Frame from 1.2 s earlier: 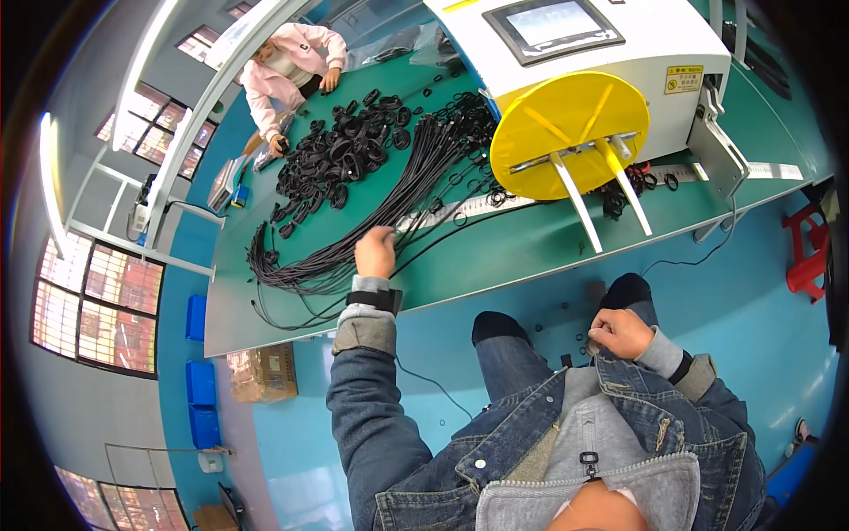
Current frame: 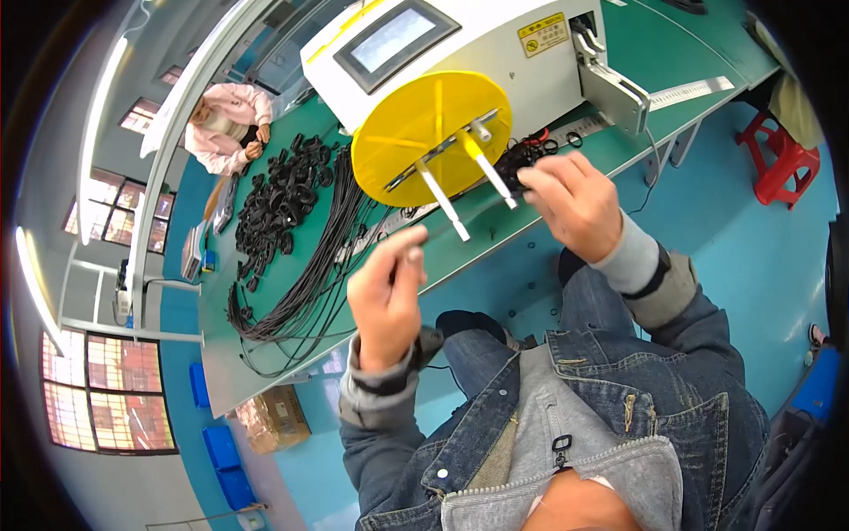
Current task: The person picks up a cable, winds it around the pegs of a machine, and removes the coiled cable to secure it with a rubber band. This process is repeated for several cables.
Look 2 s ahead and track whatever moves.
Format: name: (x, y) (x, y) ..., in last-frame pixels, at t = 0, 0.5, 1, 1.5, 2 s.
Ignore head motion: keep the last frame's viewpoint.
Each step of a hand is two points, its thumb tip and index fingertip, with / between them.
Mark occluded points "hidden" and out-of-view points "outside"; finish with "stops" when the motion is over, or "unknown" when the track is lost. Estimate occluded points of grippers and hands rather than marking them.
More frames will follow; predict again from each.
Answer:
black cable: (458, 220) (427, 171) (416, 189) (454, 186) (487, 180)
left hand: (416, 253)/(420, 243) (409, 197)/(411, 189) (405, 213)/(401, 199) (434, 233)/(429, 217) (485, 198)/(481, 174)
right hand: (531, 200)/(526, 179) (495, 146)/(505, 143) (554, 227)/(560, 228) (552, 246)/(558, 246) (499, 193)/(510, 189)

